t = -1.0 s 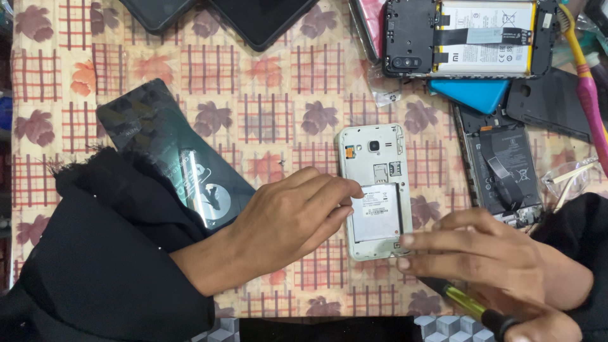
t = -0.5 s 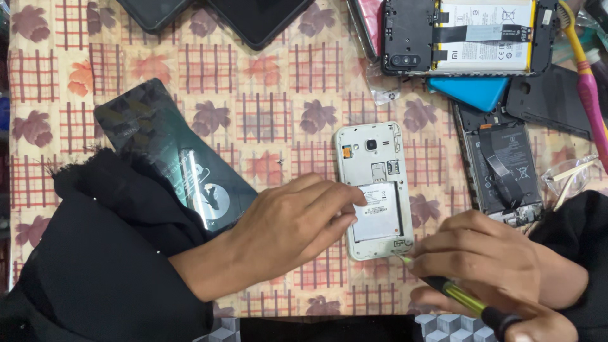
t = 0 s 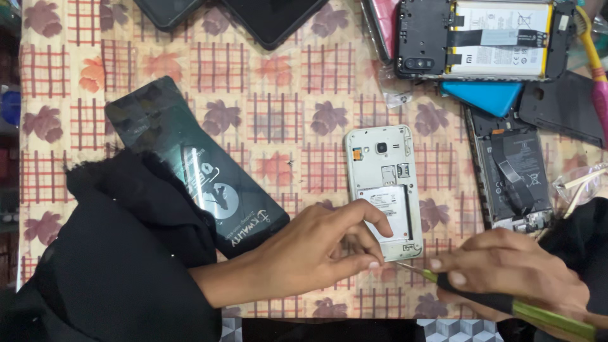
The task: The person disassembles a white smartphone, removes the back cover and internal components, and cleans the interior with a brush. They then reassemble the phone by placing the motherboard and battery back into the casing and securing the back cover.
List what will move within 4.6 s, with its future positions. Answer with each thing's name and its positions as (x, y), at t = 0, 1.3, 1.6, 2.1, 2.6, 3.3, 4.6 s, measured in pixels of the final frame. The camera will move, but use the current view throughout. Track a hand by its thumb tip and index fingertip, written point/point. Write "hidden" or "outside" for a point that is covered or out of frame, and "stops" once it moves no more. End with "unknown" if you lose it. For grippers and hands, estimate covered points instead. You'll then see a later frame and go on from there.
green and black screwdriver: (508, 304) (451, 310) (530, 296) (508, 300) (499, 294) (495, 299) (489, 298)
left hand: (374, 260)/(380, 233) (379, 264)/(388, 232) (368, 257)/(384, 226) (366, 259)/(385, 228) (363, 256)/(382, 225) (363, 256)/(383, 226) (360, 252)/(377, 205)
right hand: (439, 291)/(450, 264) (446, 306)/(448, 298) (474, 283)/(473, 277) (457, 280)/(458, 268) (540, 309)/(447, 266) (543, 311)/(452, 271) (513, 318)/(454, 269)

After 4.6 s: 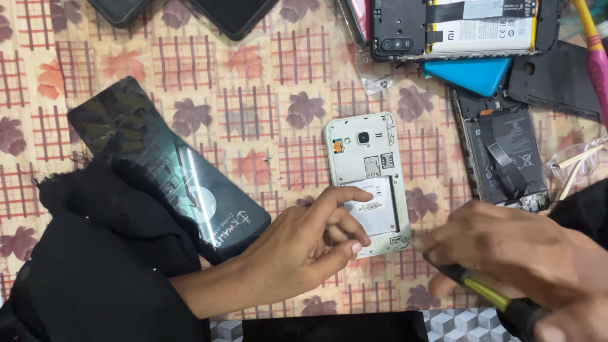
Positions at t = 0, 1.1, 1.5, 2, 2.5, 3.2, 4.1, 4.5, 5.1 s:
green and black screwdriver: (477, 286) (470, 299) (475, 275) (474, 277) (479, 254) (477, 260) (487, 285) (475, 300) (478, 301)
left hand: (347, 245)/(362, 197) (347, 247)/(364, 198) (348, 247)/(365, 199) (347, 245)/(364, 200) (288, 160)/(301, 137) (232, 172)/(258, 154) (358, 260)/(368, 226) (360, 265)/(373, 229) (362, 267)/(375, 222)
right hand: (500, 306)/(443, 257) (491, 335)/(437, 276) (524, 299)/(441, 254) (517, 288)/(437, 248) (448, 272)/(443, 239) (446, 268)/(437, 237) (450, 281)/(451, 248) (463, 294)/(440, 262) (462, 293)/(444, 275)

